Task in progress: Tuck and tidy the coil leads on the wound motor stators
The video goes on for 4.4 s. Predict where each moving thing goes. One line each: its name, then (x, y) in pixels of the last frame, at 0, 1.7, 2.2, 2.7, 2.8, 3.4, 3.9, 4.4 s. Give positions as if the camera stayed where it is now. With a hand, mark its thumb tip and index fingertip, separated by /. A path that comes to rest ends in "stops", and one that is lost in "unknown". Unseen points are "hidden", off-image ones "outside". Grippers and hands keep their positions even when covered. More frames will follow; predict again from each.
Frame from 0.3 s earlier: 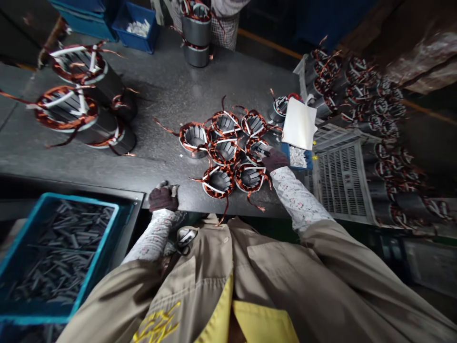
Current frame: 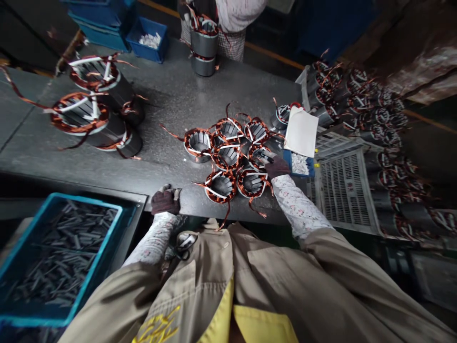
right hand: (262, 160)/(264, 152) (236, 158)/(240, 154) unknown

